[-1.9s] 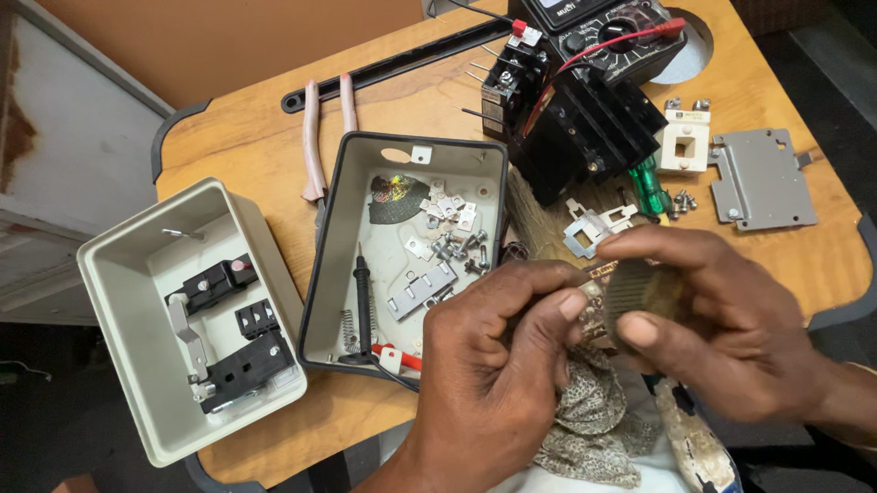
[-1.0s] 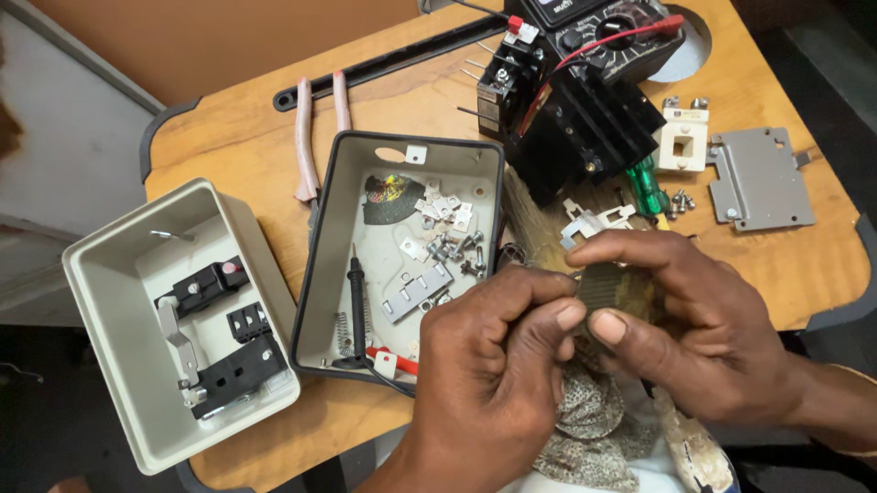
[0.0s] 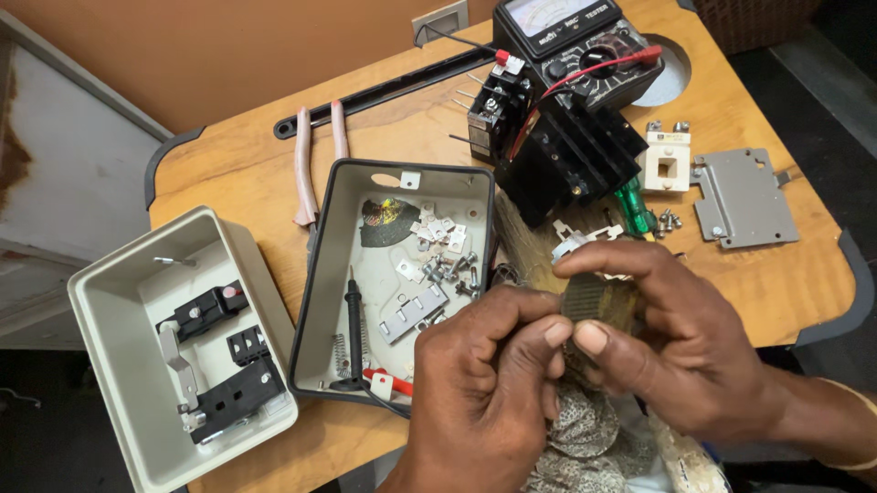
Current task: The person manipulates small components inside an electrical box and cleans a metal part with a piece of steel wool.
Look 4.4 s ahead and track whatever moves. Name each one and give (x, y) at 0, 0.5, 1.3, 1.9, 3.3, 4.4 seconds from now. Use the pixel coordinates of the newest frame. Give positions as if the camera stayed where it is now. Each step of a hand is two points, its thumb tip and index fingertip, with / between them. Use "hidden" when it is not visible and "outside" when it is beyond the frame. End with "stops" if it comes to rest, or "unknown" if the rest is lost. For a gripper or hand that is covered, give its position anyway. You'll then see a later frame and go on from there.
dark abrasive disc fragment: (599, 308) (598, 317) (615, 296) (598, 299) (629, 262) (634, 267)
left hand: (557, 325)/(571, 332) (551, 322)/(570, 329) (558, 331)/(569, 333) (554, 320)/(566, 329) (386, 266)/(393, 263) (432, 352)/(437, 339)
right hand: (599, 339)/(569, 270) (589, 350)/(563, 278) (600, 326)/(592, 253) (592, 338)/(567, 266) (610, 281)/(619, 222) (609, 287)/(618, 225)

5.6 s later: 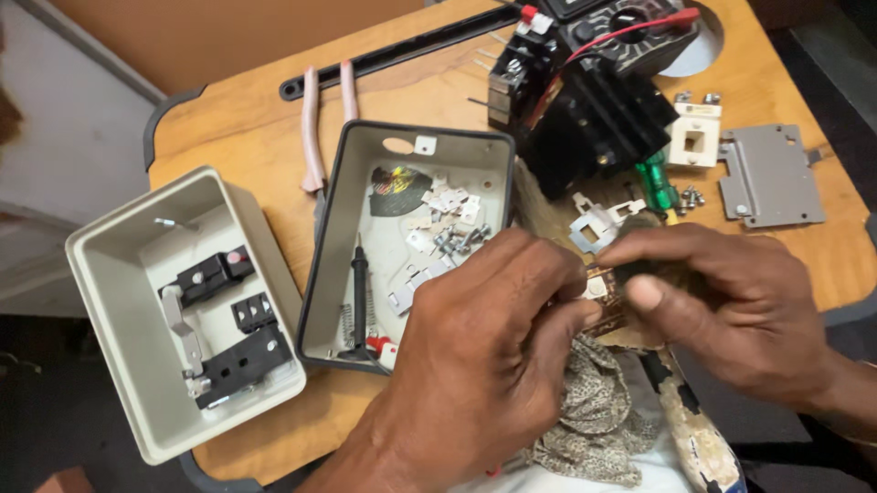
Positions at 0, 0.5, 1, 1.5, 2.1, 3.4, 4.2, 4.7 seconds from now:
dark abrasive disc fragment: (641, 260) (663, 257) (655, 283) (645, 280) (647, 263) (629, 275) (651, 250) (644, 264)
small metal contact strip: (595, 288) (626, 284) (619, 272) (614, 287) (608, 307) (587, 291) (612, 271) (603, 296)
left hand: (586, 309)/(571, 293) (630, 301)/(625, 276) (612, 278)/(604, 305) (596, 275)/(597, 304) (601, 271)/(592, 299) (578, 257)/(585, 286) (605, 277)/(608, 294) (602, 272)/(608, 292)
right hand: (641, 290)/(612, 255) (655, 295)/(628, 288) (652, 313)/(621, 236) (639, 305)/(602, 234) (642, 283)/(610, 219) (620, 303)/(601, 230) (630, 279)/(621, 208) (636, 288)/(616, 224)

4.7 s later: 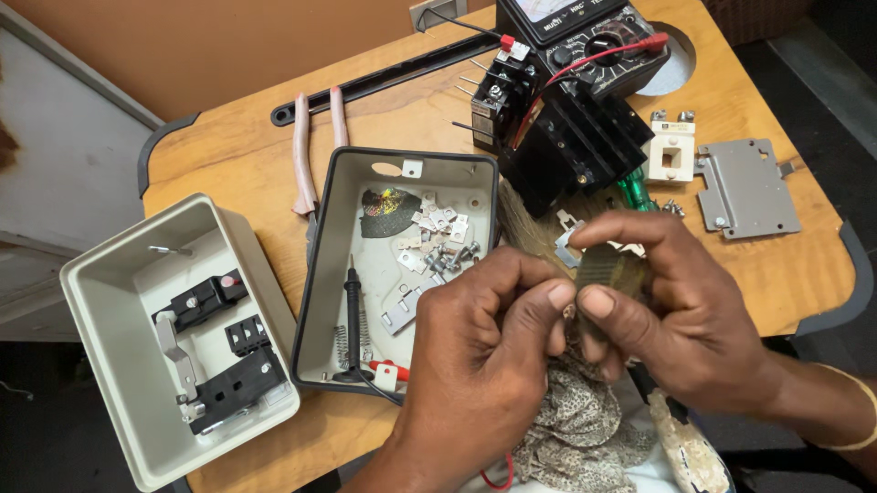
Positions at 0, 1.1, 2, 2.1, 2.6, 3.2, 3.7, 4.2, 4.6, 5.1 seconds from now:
dark abrasive disc fragment: (611, 277) (601, 285) (598, 294) (599, 288) (609, 272) (594, 294) (604, 281) (633, 257) (603, 266) (591, 284)
small metal contact strip: (569, 310) hidden hidden hidden (565, 300) hidden hidden (560, 298) (553, 292) hidden
left hand: (566, 287)/(574, 305) (550, 279)/(560, 300) (550, 281)/(559, 303) (550, 279)/(559, 301) (553, 280)/(563, 301) (550, 284)/(561, 304) (550, 280)/(559, 301) (537, 281)/(547, 306) (537, 271)/(547, 293) (539, 285)/(545, 224)
right hand: (604, 300)/(584, 240) (587, 312)/(571, 249) (578, 322)/(563, 260) (586, 312)/(570, 251) (596, 297)/(581, 230) (577, 326)/(562, 263) (585, 304)/(570, 244) (621, 285)/(615, 214) (589, 291)/(582, 225) (578, 308)/(562, 244)

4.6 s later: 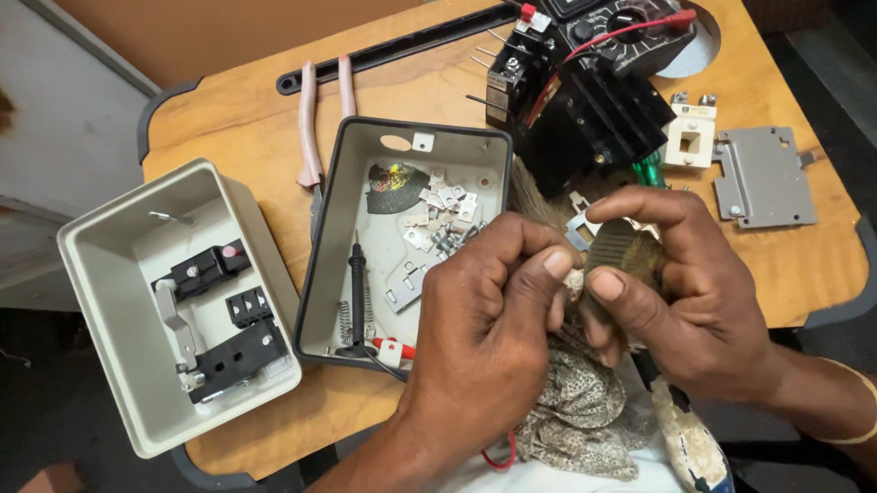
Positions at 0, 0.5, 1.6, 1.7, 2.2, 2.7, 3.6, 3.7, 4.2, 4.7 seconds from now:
dark abrasive disc fragment: (623, 257) (610, 275) (620, 256) (613, 278) (612, 281) (618, 274) (614, 275) (620, 262) (606, 287) (632, 252)
small metal contact strip: (574, 281) hidden (581, 279) hidden hidden hidden hidden (579, 281) (587, 282) (594, 284)
left hand: (560, 258)/(568, 281) (561, 272)/(570, 211) (569, 272)/(581, 200) (564, 271)/(569, 200) (560, 274)/(570, 206) (565, 276)/(573, 211) (564, 269)/(569, 209) (565, 273)/(573, 212) (559, 275)/(570, 216) (574, 277)/(571, 225)
right hand: (608, 281)/(604, 215) (596, 298)/(582, 234) (611, 280)/(592, 215) (605, 304)/(578, 241) (598, 302)/(574, 248) (603, 290)/(581, 243) (601, 301)/(577, 247) (607, 281)/(586, 225) (602, 312)/(571, 262) (631, 269)/(599, 254)

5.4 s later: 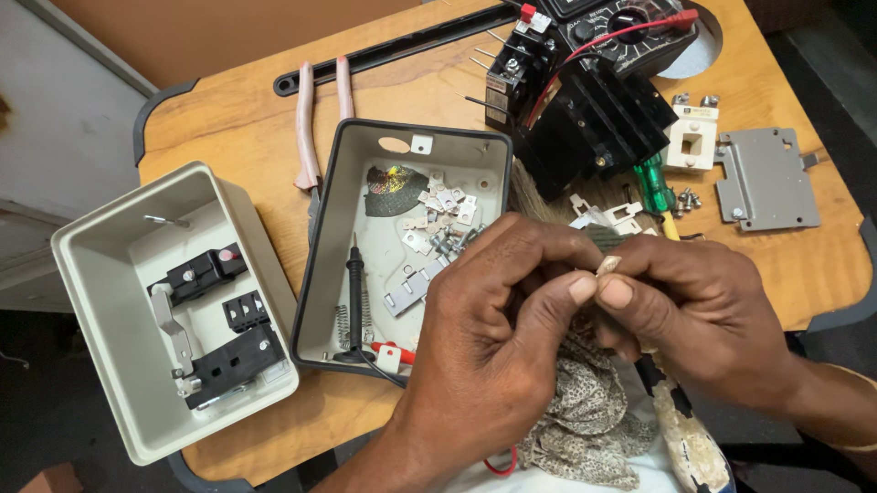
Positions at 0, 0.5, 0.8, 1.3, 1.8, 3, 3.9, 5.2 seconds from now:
dark abrasive disc fragment: (617, 251) (641, 241) (662, 230) (664, 272) (640, 254) (641, 245) (636, 277) (631, 285)
left hand: (588, 282)/(601, 285) (591, 290)/(591, 286) (597, 294)/(600, 295) (590, 269)/(576, 300) (587, 292)/(580, 307) (585, 286)/(578, 306) (585, 272)/(576, 296) (588, 274)/(575, 299)
right hand: (615, 292)/(586, 299) (625, 288)/(605, 265) (644, 267)/(625, 257) (652, 292)/(619, 212) (637, 279)/(605, 208) (637, 264)/(600, 201) (632, 305)/(599, 234) (625, 312)/(585, 237)

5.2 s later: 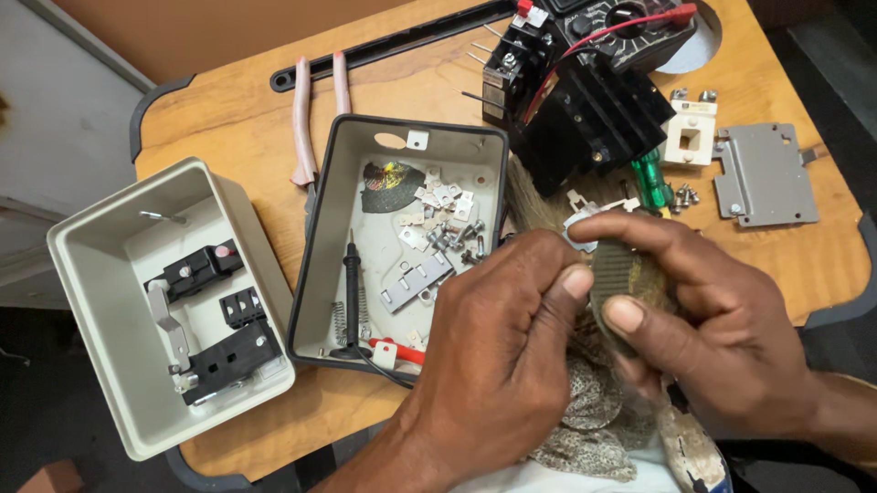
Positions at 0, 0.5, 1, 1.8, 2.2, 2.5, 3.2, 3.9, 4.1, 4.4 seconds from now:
dark abrasive disc fragment: (629, 281) (630, 281) (629, 281) (638, 269) (638, 261) (640, 256) (635, 258) (633, 258) (630, 269) (638, 260)
left hand: (585, 269)/(573, 294) (584, 277)/(576, 300) (586, 273)/(578, 293) (592, 279)/(582, 311) (587, 272)/(571, 301) (590, 268)/(579, 297) (584, 268)/(576, 292) (577, 271)/(572, 294) (574, 275)/(569, 298) (585, 267)/(576, 292)
right hand: (623, 308)/(583, 233) (626, 309)/(590, 233) (623, 304)/(590, 232) (625, 299)/(626, 220) (624, 290)/(622, 213) (628, 284)/(630, 209) (625, 288)/(621, 215) (620, 284)/(623, 214) (615, 288)/(617, 222) (621, 287)/(630, 213)

